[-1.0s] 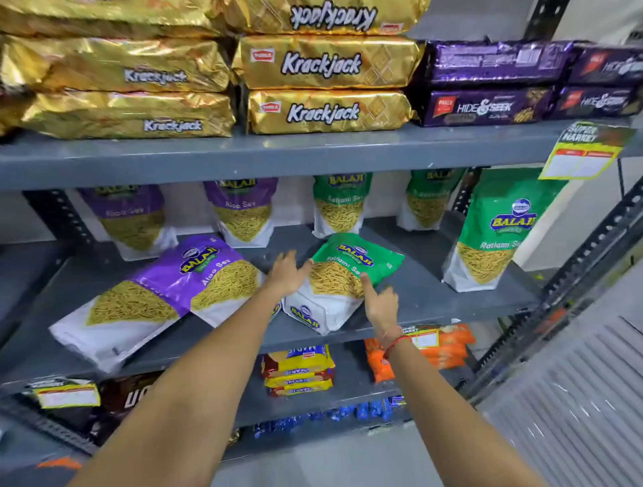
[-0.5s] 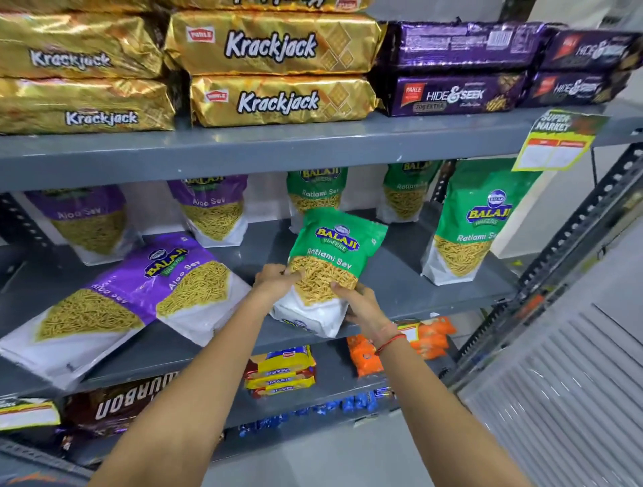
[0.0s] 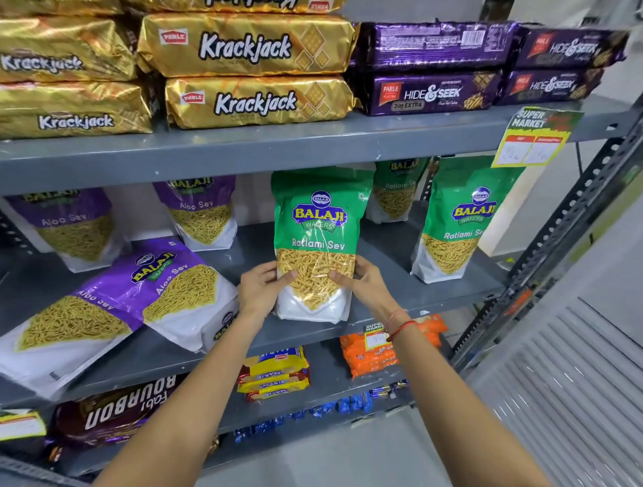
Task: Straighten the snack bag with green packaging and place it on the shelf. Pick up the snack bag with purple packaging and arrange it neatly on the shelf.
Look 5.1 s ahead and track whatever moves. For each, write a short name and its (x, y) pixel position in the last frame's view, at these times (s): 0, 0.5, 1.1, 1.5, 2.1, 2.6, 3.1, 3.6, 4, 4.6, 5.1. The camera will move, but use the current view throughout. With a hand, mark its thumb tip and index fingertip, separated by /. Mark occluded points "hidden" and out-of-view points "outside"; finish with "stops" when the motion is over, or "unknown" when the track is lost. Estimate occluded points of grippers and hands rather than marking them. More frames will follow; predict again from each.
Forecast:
green Balaji Ratlami Sev snack bag: (318, 244) (353, 235) stops
purple Balaji Aloo Sev snack bag: (176, 288) (176, 288) (176, 288) (176, 290) (180, 270) (220, 253) (230, 253) (224, 251) stops
purple Balaji Aloo Sev snack bag: (65, 326) (65, 326) (65, 326) (65, 326) (65, 326) (65, 326) (65, 326) (79, 321) (70, 331) (45, 285) (29, 286)
left hand: (295, 275)/(284, 263) (338, 271)/(320, 262) (228, 277)/(209, 271) (180, 312)/(177, 328) (189, 341)/(179, 319) (226, 315)/(199, 286) (196, 307)/(174, 276) (31, 320)/(18, 330) (42, 355)/(45, 373) (24, 350)/(11, 338) (15, 362)/outside
right hand: (329, 275)/(335, 262) (366, 266)/(370, 238) (311, 292)/(316, 288) (210, 292)/(230, 296) (202, 339)/(219, 316) (236, 313)/(259, 282) (239, 317)/(263, 301) (87, 331)/(108, 340) (74, 355)/(87, 347) (62, 342)/(92, 307) (61, 362)/(87, 322)

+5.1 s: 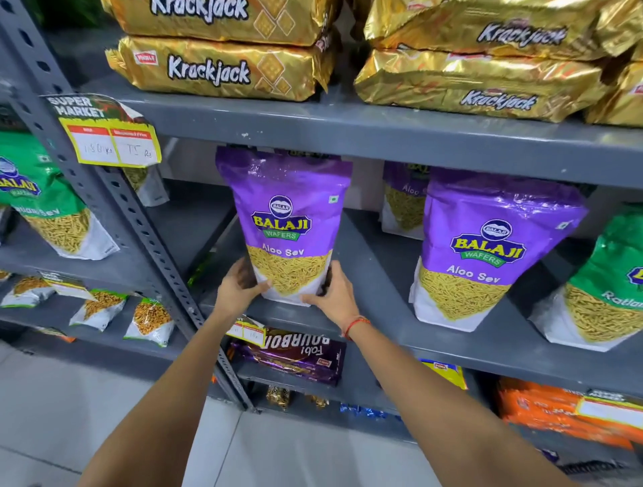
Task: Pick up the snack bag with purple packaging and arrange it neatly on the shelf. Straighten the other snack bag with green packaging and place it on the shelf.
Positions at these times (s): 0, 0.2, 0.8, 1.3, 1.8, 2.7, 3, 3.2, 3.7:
green Balaji Ratlami Sev snack bag: (608, 291) (608, 291) (608, 291) (608, 291) (608, 291) (608, 291) (631, 278) (628, 277) (599, 275)
purple Balaji Aloo Sev snack bag: (482, 253) (482, 253) (482, 253) (482, 253) (452, 249) (432, 243) stops
purple Balaji Aloo Sev snack bag: (285, 226) (285, 227) (276, 219) (265, 227) stops
left hand: (270, 285)/(252, 261) (274, 296)/(266, 276) (275, 285)/(260, 269) (412, 314)/(387, 272) (411, 312)/(396, 285) (479, 328)/(464, 317) (562, 351)/(517, 300) (566, 351)/(526, 304) (545, 337)/(522, 316)
right hand: (299, 298)/(319, 271) (297, 299)/(313, 276) (293, 293)/(312, 266) (461, 317)/(493, 316) (425, 305)/(452, 283) (573, 327)/(583, 335) (590, 337)/(636, 317) (592, 336)/(618, 315) (575, 338)/(608, 320)

